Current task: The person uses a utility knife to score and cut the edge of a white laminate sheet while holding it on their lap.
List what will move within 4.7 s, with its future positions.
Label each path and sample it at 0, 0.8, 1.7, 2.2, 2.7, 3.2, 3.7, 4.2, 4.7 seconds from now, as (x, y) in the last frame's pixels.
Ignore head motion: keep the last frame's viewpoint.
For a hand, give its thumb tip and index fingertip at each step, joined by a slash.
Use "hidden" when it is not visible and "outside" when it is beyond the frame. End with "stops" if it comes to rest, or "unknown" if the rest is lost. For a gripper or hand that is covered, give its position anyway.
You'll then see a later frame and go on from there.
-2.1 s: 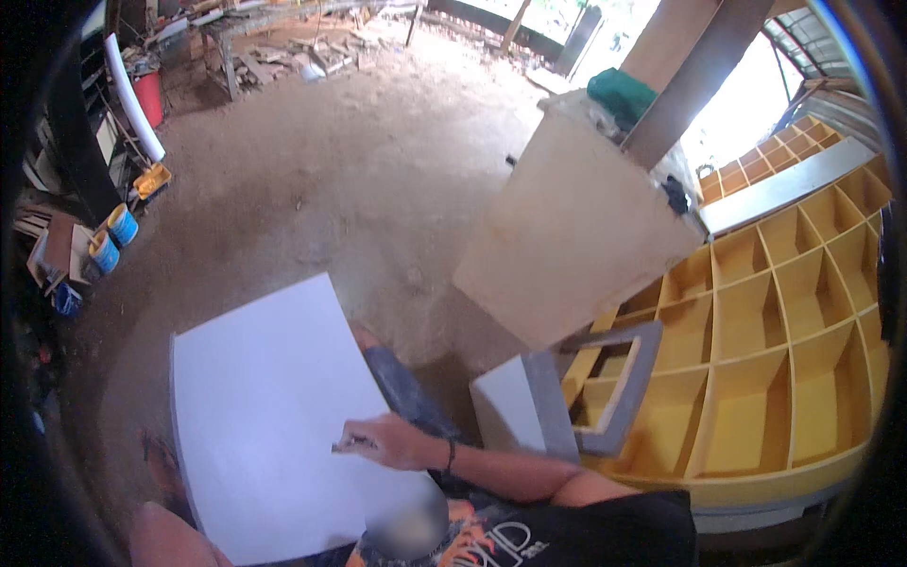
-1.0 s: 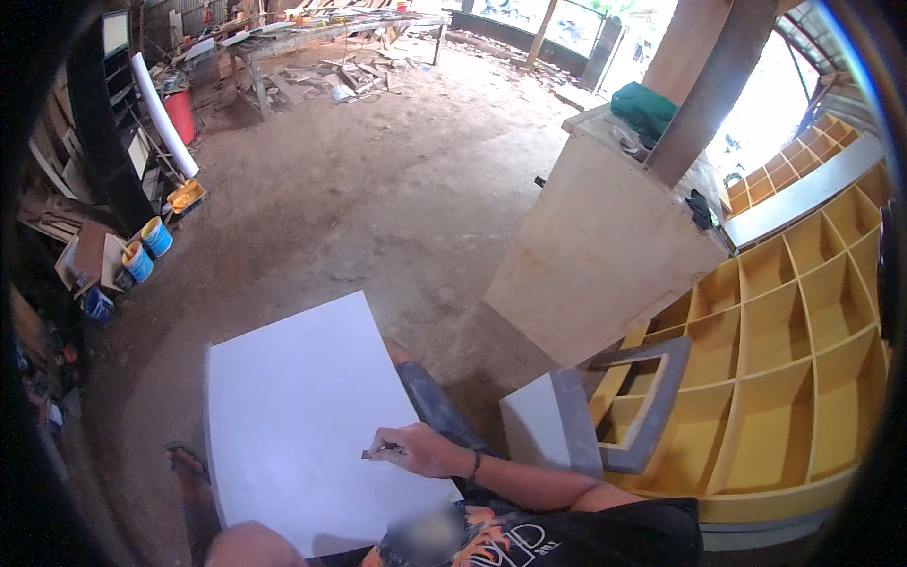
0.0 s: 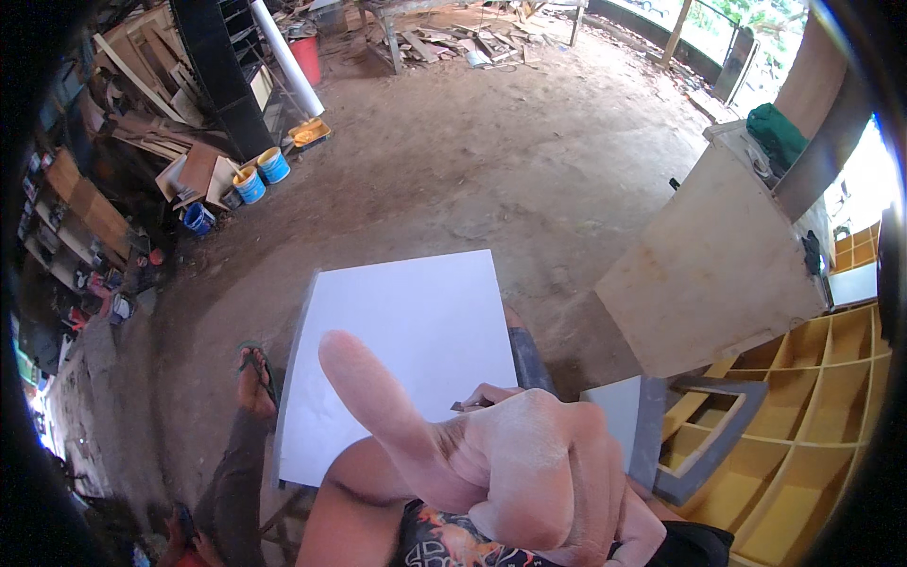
small metal utility knife blade: (462, 407) (464, 407) (461, 407) (460, 408) (460, 409) (536, 370) (517, 408) (516, 420) (519, 408)
left hand: (273, 462)/(384, 527) (284, 520)/(372, 540) outside outside (489, 339)/(482, 330) (492, 358)/(494, 332) stops
right hand: (469, 411)/(470, 403) (469, 410)/(470, 403) (464, 411)/(469, 405) (465, 411)/(468, 404) (466, 416)/(467, 408) (535, 377)/(531, 372) (528, 399)/(528, 396) (526, 412)/(527, 408) (526, 410)/(529, 406)

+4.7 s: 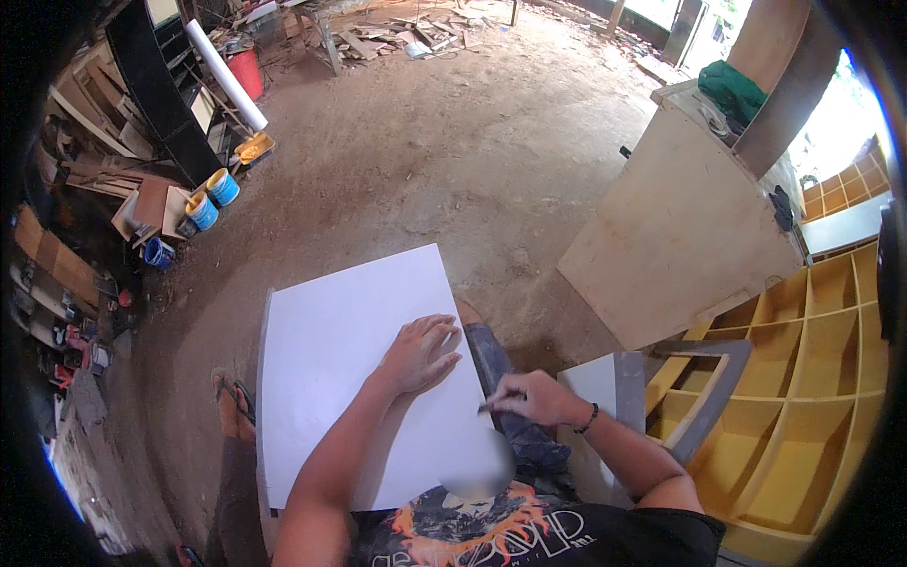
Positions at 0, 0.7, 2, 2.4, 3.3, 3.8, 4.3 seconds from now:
small metal utility knife blade: (488, 407) (483, 412) (486, 419) (484, 402) (480, 397) (475, 387) (477, 385)
right hand: (495, 409)/(498, 403) (491, 411)/(491, 407) (493, 414)/(494, 407) (489, 399)/(489, 394) (486, 404)/(483, 398) (484, 391)/(483, 385) (481, 404)/(477, 399)

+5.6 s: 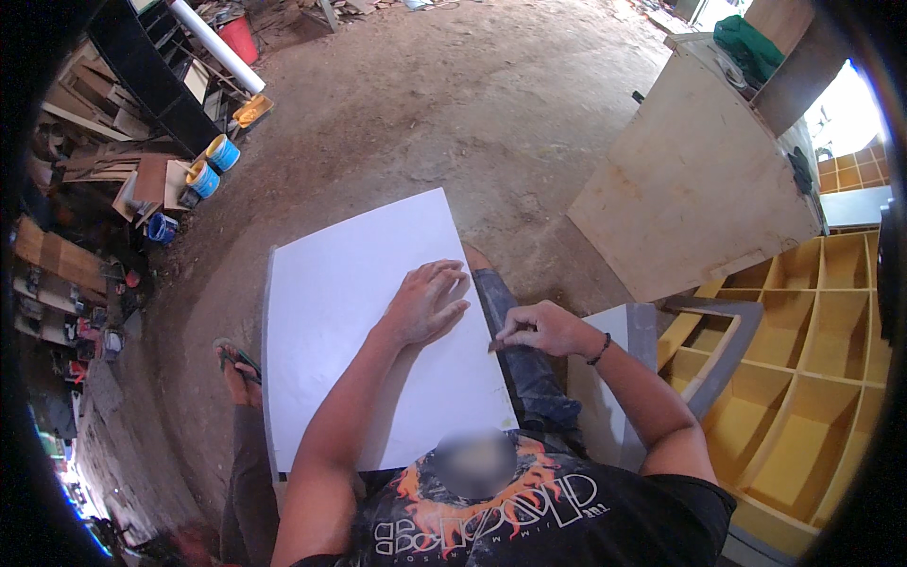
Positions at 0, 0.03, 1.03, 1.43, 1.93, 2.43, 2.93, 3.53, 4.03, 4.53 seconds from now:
small metal utility knife blade: (496, 344) (499, 350) (496, 350) (526, 297) (503, 332) (495, 328) (495, 332) (498, 343) (496, 335) (489, 338)
left hand: (462, 305)/(460, 277) (462, 305)/(460, 278) (464, 309)/(461, 276) (491, 359)/(491, 293) (480, 364)/(487, 292) unknown
right hand: (507, 340)/(506, 334) (507, 342)/(506, 336) (506, 338)/(508, 334) (528, 301)/(527, 296) (512, 333)/(505, 330) (505, 322)/(499, 320) (506, 326)/(503, 323) (510, 336)/(505, 332) (507, 328)/(503, 325) (499, 337)/(500, 333)

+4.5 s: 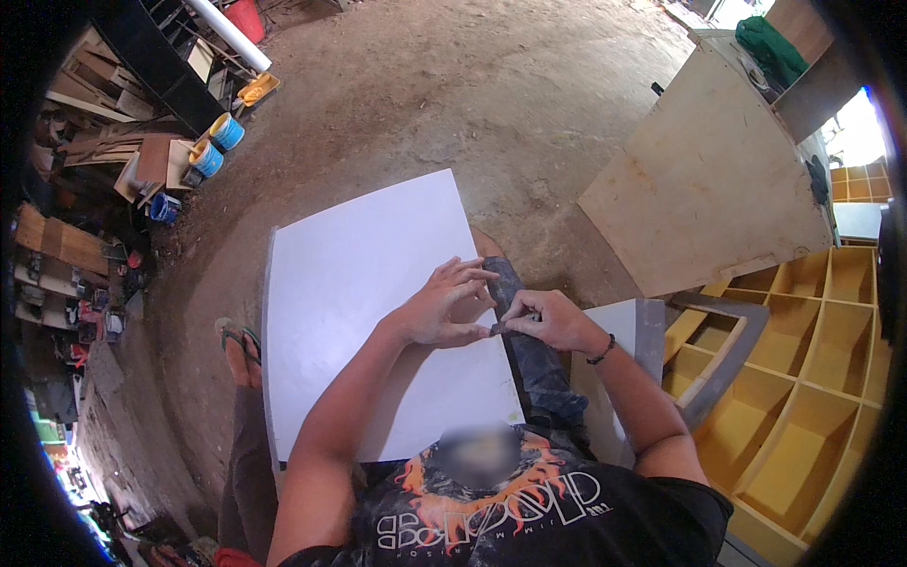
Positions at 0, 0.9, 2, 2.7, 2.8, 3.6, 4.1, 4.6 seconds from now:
small metal utility knife blade: (497, 329) (502, 328) (508, 340) (505, 347) (504, 346) (502, 330) (503, 352) (501, 323)
left hand: (486, 342)/(493, 295) (497, 335)/(486, 328) (488, 349)/(488, 339) (493, 353)/(489, 344) (492, 354)/(486, 344) (498, 335)/(490, 326) (490, 353)/(489, 344) (493, 330)/(488, 322)
right hand: (508, 328)/(509, 324) (509, 330)/(517, 323) (513, 341)/(522, 333) (509, 350)/(517, 337) (511, 346)/(519, 328) (504, 334)/(515, 319) (508, 354)/(516, 339) (504, 325)/(517, 316)

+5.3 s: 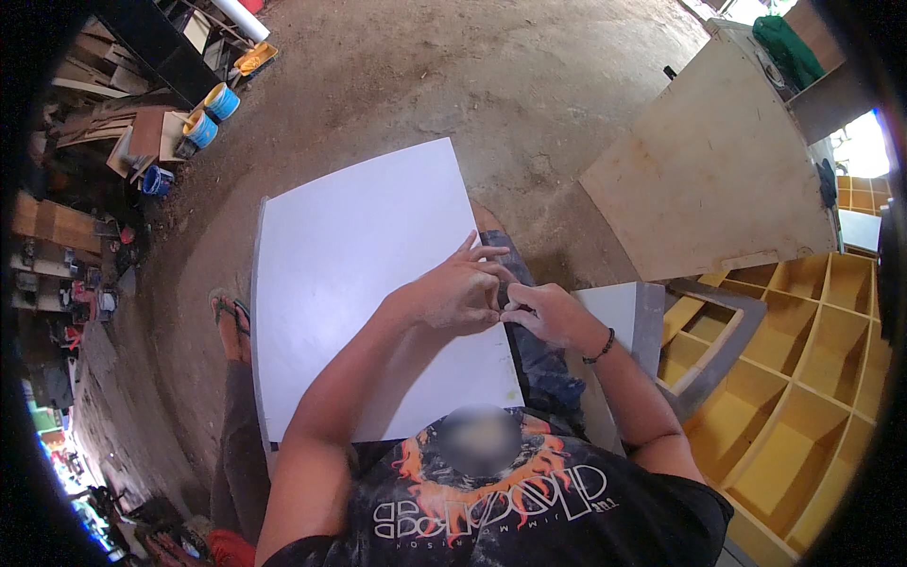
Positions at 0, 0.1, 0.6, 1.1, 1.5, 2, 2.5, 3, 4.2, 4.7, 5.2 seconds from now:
small metal utility knife blade: (502, 315) (503, 325) (507, 338) (509, 339) (510, 360) (508, 343) (512, 370) (511, 346) (502, 312) (490, 291) (542, 296)
left hand: (490, 318)/(495, 307) (489, 327)/(498, 312) (493, 337)/(496, 330) (496, 341)/(493, 334) (496, 360)/(502, 346) (498, 344)/(497, 338) (500, 369)/(499, 357) (498, 353)/(511, 331) (462, 248)/(460, 238) (432, 235)/(421, 220) (458, 294)/(458, 289)
right hand: (504, 318)/(518, 305) (507, 332)/(518, 318) (510, 346)/(523, 332) (510, 345)/(525, 333) (511, 361)/(527, 349) (513, 347)/(529, 338) (512, 373)/(530, 362) (514, 349)/(532, 340) (510, 314)/(529, 304) (495, 293)/(510, 282) (545, 299)/(544, 288)

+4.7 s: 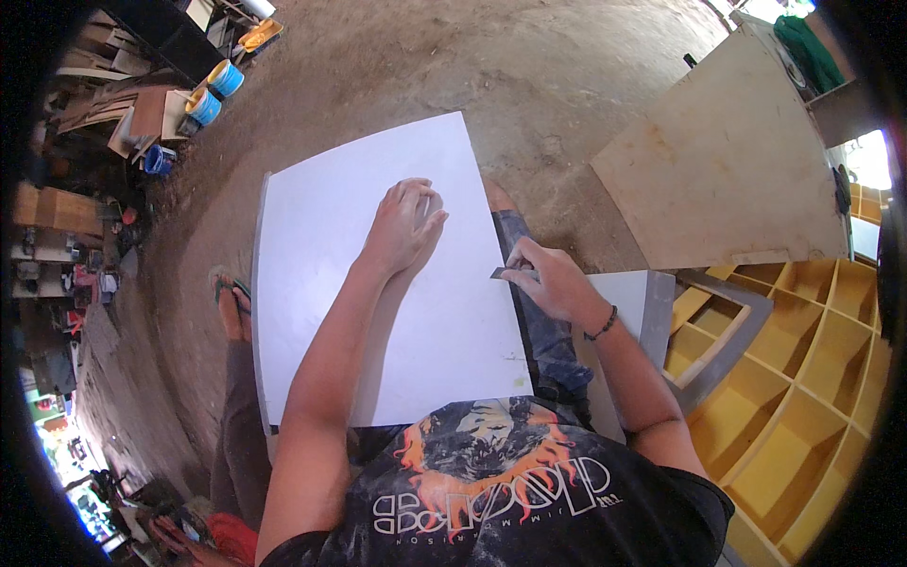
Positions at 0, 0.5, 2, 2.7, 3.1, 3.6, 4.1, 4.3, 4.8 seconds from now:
small metal utility knife blade: (500, 274) (555, 281) (565, 257) (510, 323) (551, 285) hidden hidden hidden hidden
left hand: (442, 213)/(431, 197) (468, 275)/(468, 270) (525, 355)/(547, 300) (472, 257)/(473, 214) (487, 288)/(478, 220) (499, 338)/(487, 231) (495, 333)/(487, 228) (496, 331)/(491, 229) (509, 339)/(508, 294)
right hand: (506, 275)/(521, 264) (558, 284)/(557, 272) (574, 260)/(577, 248) (522, 319)/(525, 310) (541, 305)/(547, 298) (550, 315)/(508, 307) (538, 286)/(509, 267) (543, 272)/(531, 246) (557, 294)/(549, 268)

